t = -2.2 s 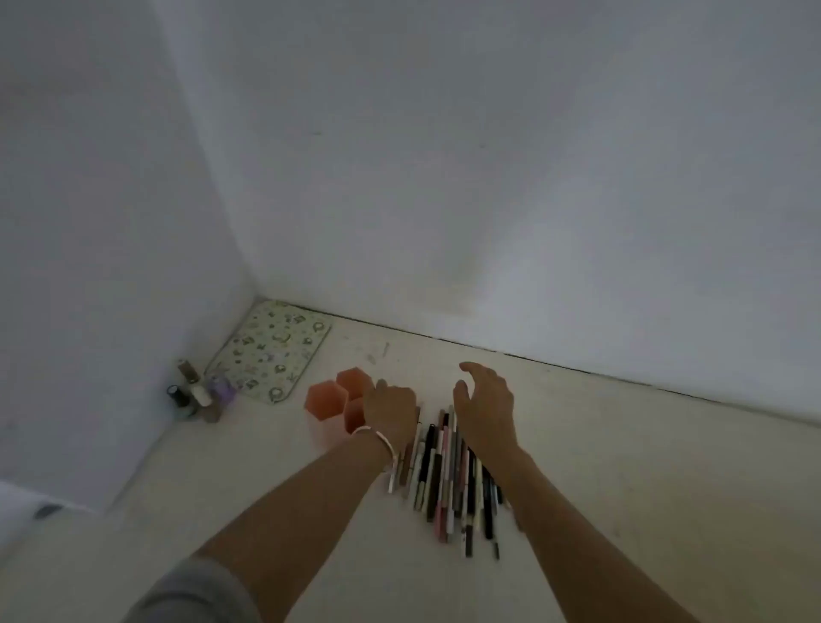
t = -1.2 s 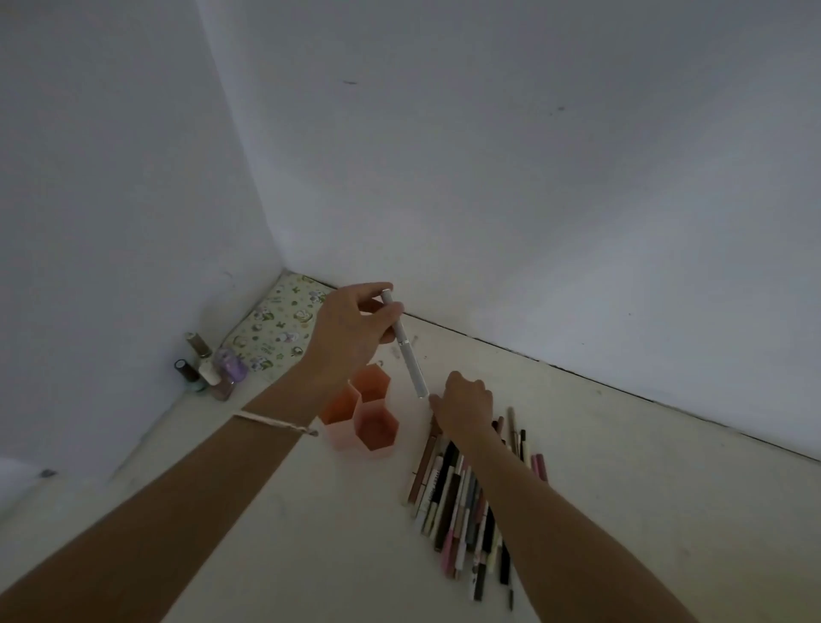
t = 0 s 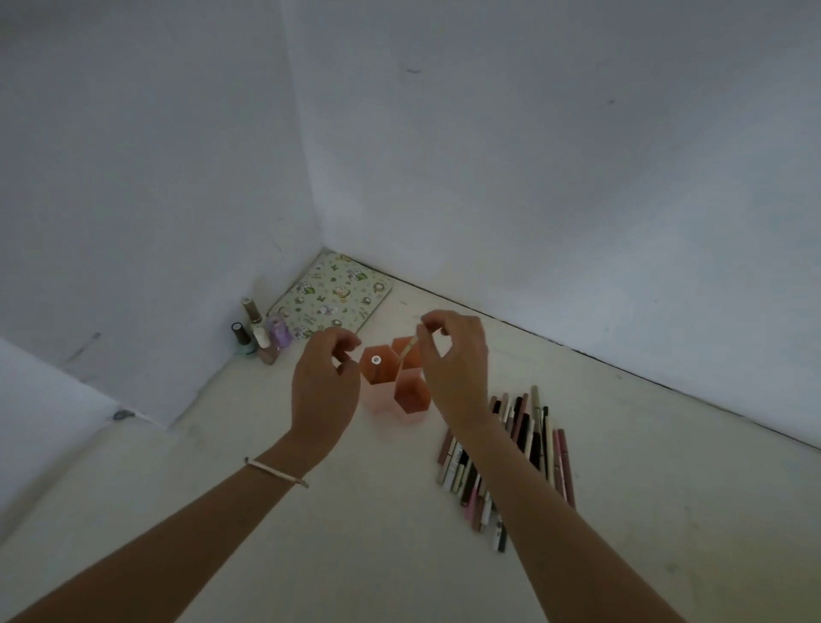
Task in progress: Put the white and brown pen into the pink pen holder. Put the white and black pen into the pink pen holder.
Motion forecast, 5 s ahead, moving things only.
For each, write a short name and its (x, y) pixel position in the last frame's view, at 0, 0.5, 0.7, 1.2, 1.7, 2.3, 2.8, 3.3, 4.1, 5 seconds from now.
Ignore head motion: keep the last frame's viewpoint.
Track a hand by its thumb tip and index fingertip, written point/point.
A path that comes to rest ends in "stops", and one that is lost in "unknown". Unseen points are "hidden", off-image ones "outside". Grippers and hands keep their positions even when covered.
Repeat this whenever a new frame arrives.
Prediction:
brown pen: (445, 446) (450, 404) (452, 387) (457, 340) (427, 341) hidden hidden hidden hidden hidden
thin off-white pen: hidden hidden hidden (446, 444) (451, 413) (431, 329) hidden hidden hidden hidden
white pen with print: (453, 465) (453, 465) (453, 465) (453, 465) (453, 465) (453, 465) (453, 465) (444, 418) (426, 316) hidden
black pen with pale end: (461, 446) (461, 446) (461, 446) (461, 446) (461, 446) (461, 446) (461, 446) (461, 446) (461, 446) (394, 343)
left hand: (343, 365)/(356, 344) (464, 383)/(471, 380) (464, 383)/(472, 379) (464, 290)/(465, 287) (423, 281)/(424, 278) (361, 337)/(359, 337) (431, 325)/(439, 330) (472, 397)/(467, 395) (427, 279)/(423, 268) (335, 296)/(340, 286)
right hand: (422, 329)/(420, 325) (525, 351)/(516, 331) (543, 371)/(535, 350) (486, 381)/(485, 370) (475, 367)/(477, 370) (476, 289)/(481, 282) (474, 325)/(470, 309) (556, 363)/(548, 352) (463, 401)/(469, 402) (407, 326)/(408, 309)

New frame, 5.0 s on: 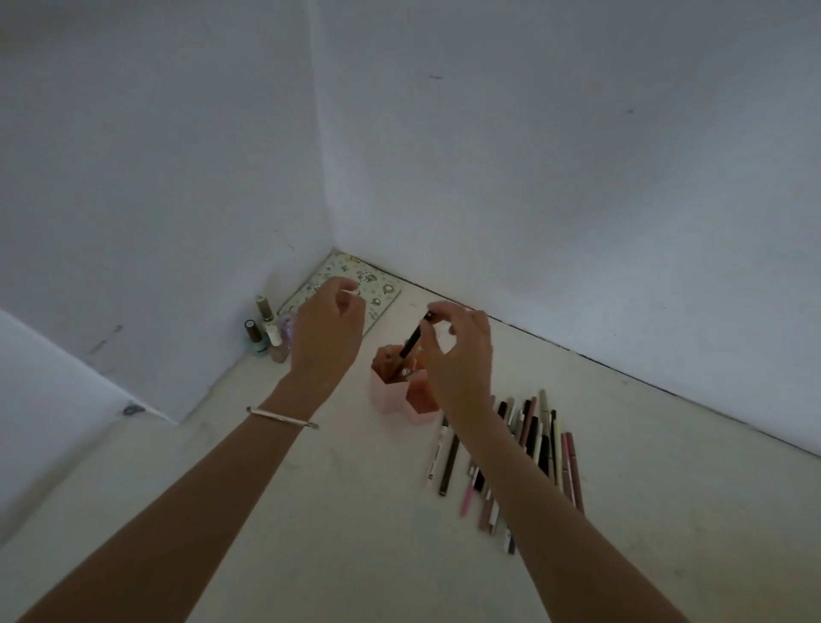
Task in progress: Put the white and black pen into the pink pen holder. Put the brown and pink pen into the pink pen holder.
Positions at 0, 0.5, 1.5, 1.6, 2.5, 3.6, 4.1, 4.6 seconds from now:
white pen with gray cap: (437, 450) (447, 417) (466, 357) (444, 335) (375, 324) hidden hidden hidden
dark brown pen with silver end: (450, 462) (450, 462) (450, 462) (450, 462) (487, 305) hidden hidden hidden
pinkish-brown pen with clear tip: hidden (488, 426) (488, 426) (488, 426) (488, 426) (488, 426) (488, 426) (502, 332)
left hand: (353, 295)/(358, 285) (459, 413)/(450, 422) (471, 390)/(463, 393) (464, 363)/(452, 369) (383, 325)/(374, 290) (481, 421)/(474, 419) (488, 430)/(477, 422) (503, 338)/(492, 293)
right hand: (424, 326)/(425, 309) (523, 341)/(521, 317) (504, 403)/(499, 391) (486, 414)/(483, 401) (517, 283)/(527, 267) (610, 395)/(604, 374) (587, 405)/(580, 387) (486, 426)/(492, 427)

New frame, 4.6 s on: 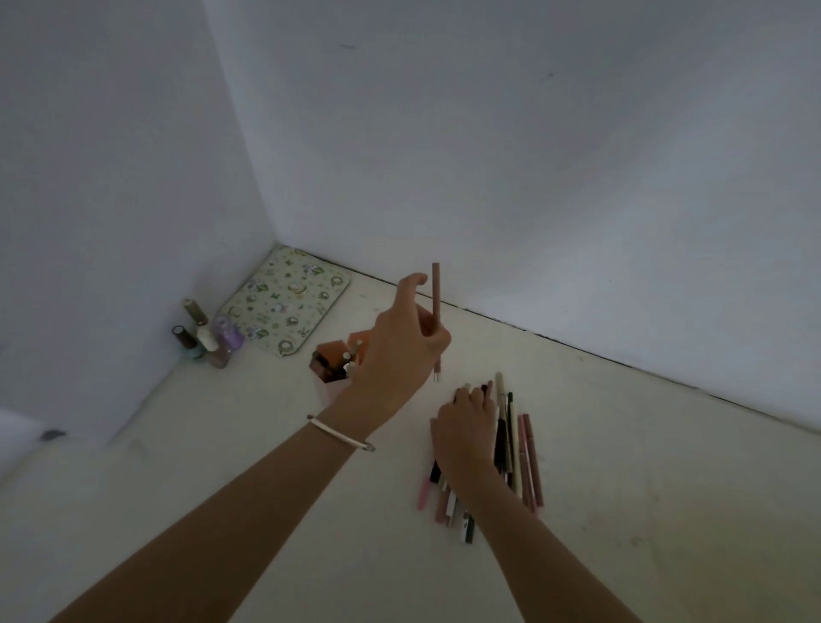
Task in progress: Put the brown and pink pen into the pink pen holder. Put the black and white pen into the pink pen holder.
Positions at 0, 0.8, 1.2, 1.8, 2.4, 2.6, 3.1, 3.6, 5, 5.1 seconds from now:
pinkish-brown pen with clear tip: (436, 319) (326, 280) (294, 287) hidden hidden hidden hidden hidden hidden hidden
pink pen: (426, 489) (396, 375) (445, 318) (351, 320) (325, 355) (325, 355) (325, 355) hidden hidden hidden
black pen: (437, 469) (437, 469) (437, 469) (437, 469) (437, 469) (437, 469) (440, 345) (389, 307) (324, 349) (324, 349)
beige pen: hidden (448, 402) (448, 402) (448, 402) (448, 402) (448, 402) (439, 437) (431, 413) (340, 349) hidden
left hand: (442, 325)/(429, 278) (338, 283)/(295, 219) (309, 294)/(274, 235) (254, 298)/(267, 274) (436, 404)/(434, 396) (446, 418)/(432, 406) (445, 345)/(441, 325) (397, 303)/(361, 240) (266, 286)/(279, 262) (285, 279)/(296, 252)
right hand: (442, 416)/(449, 415) (396, 395)/(402, 374) (440, 318)/(477, 259) (347, 322)/(352, 275) (510, 351)/(496, 324) (531, 386)/(516, 362) (472, 365)/(473, 376) (450, 360)/(462, 375) (346, 333)/(341, 331) (357, 339)/(351, 332)

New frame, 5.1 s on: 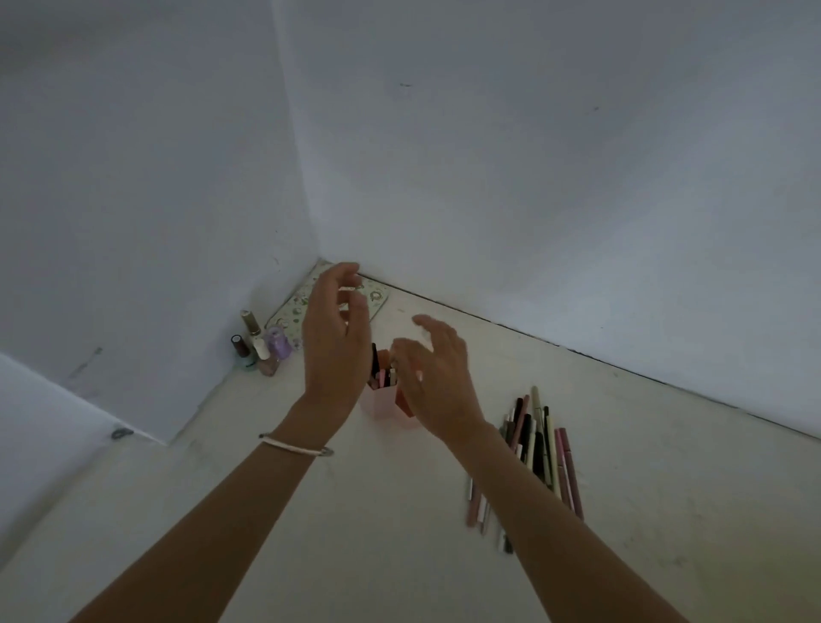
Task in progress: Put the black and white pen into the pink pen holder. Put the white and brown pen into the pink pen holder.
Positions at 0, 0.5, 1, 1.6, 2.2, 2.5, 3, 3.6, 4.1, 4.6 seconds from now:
thin silver pen: (472, 450) (472, 450) (498, 356) (482, 351) (368, 331) (378, 352) (378, 352) (378, 352) hidden hidden
dusty rose pen: (473, 506) (473, 506) (473, 506) (471, 429) (467, 300) (401, 329) hidden hidden hidden hidden
pinkish-white pen: (488, 489) (488, 489) (488, 489) (488, 489) (488, 489) (488, 489) (488, 489) (487, 474) (467, 362) (359, 286)
reddish-brown pen: (518, 424) (518, 424) (518, 424) (518, 424) (518, 424) (518, 424) (518, 424) (518, 424) (518, 424) (527, 332)
left hand: (351, 292)/(360, 268) (475, 427)/(465, 423) (509, 363)/(501, 357) (492, 357)/(489, 344) (373, 342)/(368, 310) (323, 319)/(331, 298) (488, 380)/(496, 380) (487, 458)/(474, 443) (468, 380)/(468, 373) (367, 297)/(346, 256)
right hand: (408, 349)/(401, 343) (562, 371)/(548, 352) (504, 429)/(504, 436) (466, 450)/(463, 425) (477, 295)/(506, 254) (410, 323)/(416, 292) (516, 331)/(509, 298) (587, 418)/(573, 396) (530, 398)/(536, 406) (537, 302)/(535, 300)

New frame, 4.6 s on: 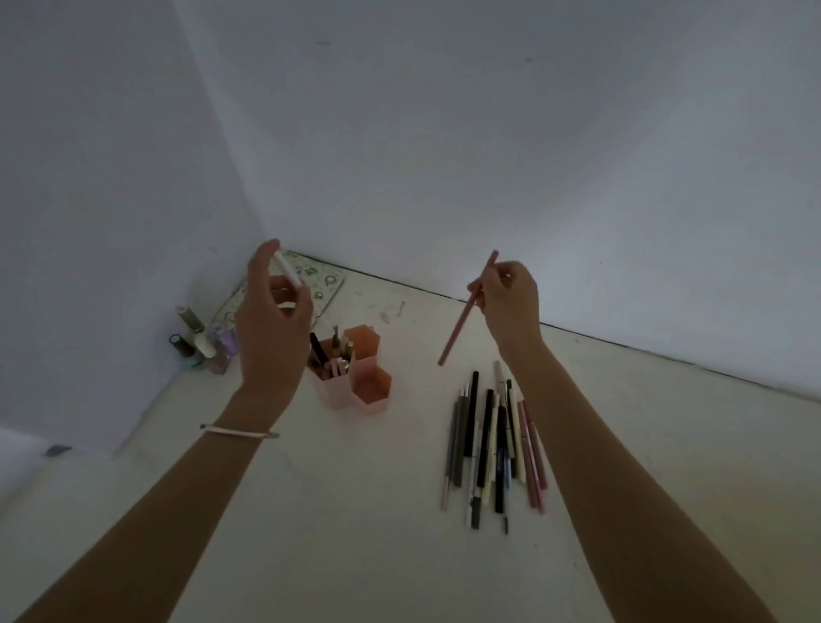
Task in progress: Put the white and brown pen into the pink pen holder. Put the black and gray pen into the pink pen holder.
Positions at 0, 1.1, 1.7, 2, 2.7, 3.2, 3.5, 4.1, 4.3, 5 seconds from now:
pinkish-white pen: (290, 272) (343, 369) stops
dark olive-brown pen: (460, 442) (460, 442) (444, 394) (428, 359) (314, 348) hidden hidden hidden hidden hidden
long black pen: (471, 415) (471, 415) (471, 415) (471, 415) (374, 289) (335, 332) hidden hidden hidden hidden
gray pen with pink tip: (450, 456) (450, 456) (450, 456) (450, 456) (450, 456) (450, 456) hidden hidden hidden (424, 393)
left hand: (303, 283)/(275, 241) (458, 401)/(441, 405) (446, 380)/(443, 373) (430, 343)/(420, 304) (321, 342)/(326, 335) (256, 306)/(272, 285) (286, 316)/(302, 296) (459, 432)/(447, 428) (456, 432)/(449, 430) (426, 368)/(409, 321)
right hand: (486, 275)/(485, 273) (551, 336)/(540, 306) (505, 362)/(499, 352) (483, 373)/(482, 369) (433, 242)/(430, 230) (362, 301)/(357, 286) (350, 365)/(334, 354) (536, 369)/(521, 350) (532, 379)/(515, 364) (457, 388)/(458, 383)

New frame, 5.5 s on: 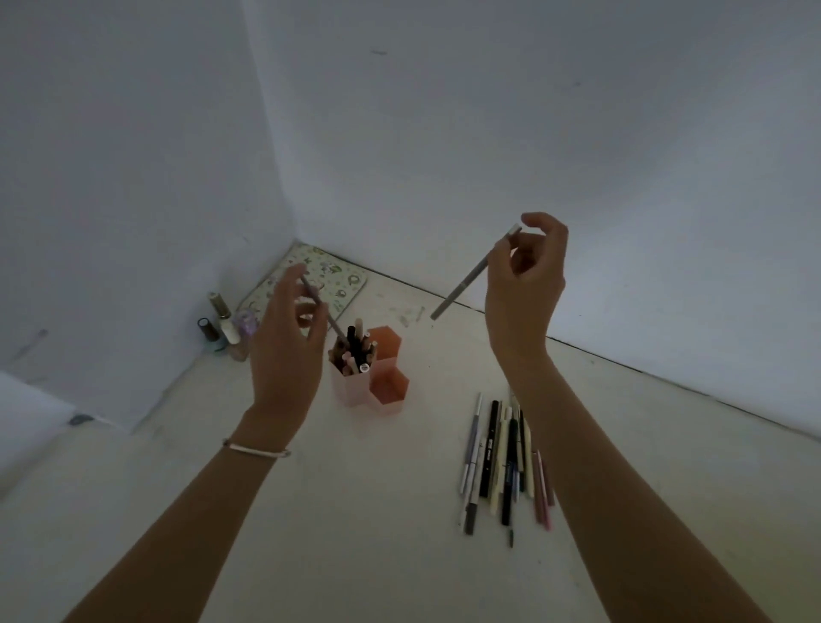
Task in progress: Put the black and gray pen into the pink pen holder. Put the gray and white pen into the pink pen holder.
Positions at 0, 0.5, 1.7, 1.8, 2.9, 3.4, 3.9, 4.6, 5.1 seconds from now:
gray pen: (473, 274) (354, 317) hidden hidden hidden hidden hidden hidden hidden
lilac-gray and silver pen: (471, 443) (471, 443) (456, 373) (447, 355) (336, 293) hidden hidden hidden hidden
thin white pen: (470, 482) (470, 482) (470, 482) (470, 482) (423, 298) (411, 306) (360, 327) hidden hidden
left hand: (319, 302)/(308, 270) (275, 314)/(282, 286) (457, 381)/(452, 386) (451, 354)/(446, 357) (348, 309)/(319, 250) (329, 329)/(331, 306) (288, 323)/(289, 291) (358, 304)/(368, 279) (488, 458)/(480, 447)
right hand: (506, 245)/(520, 221) (376, 302)/(373, 287) (515, 383)/(509, 374) (493, 397)/(492, 392) (482, 270)/(485, 260) (472, 283)/(476, 274) (405, 300)/(397, 287) (460, 316)/(452, 297) (570, 382)/(560, 365)

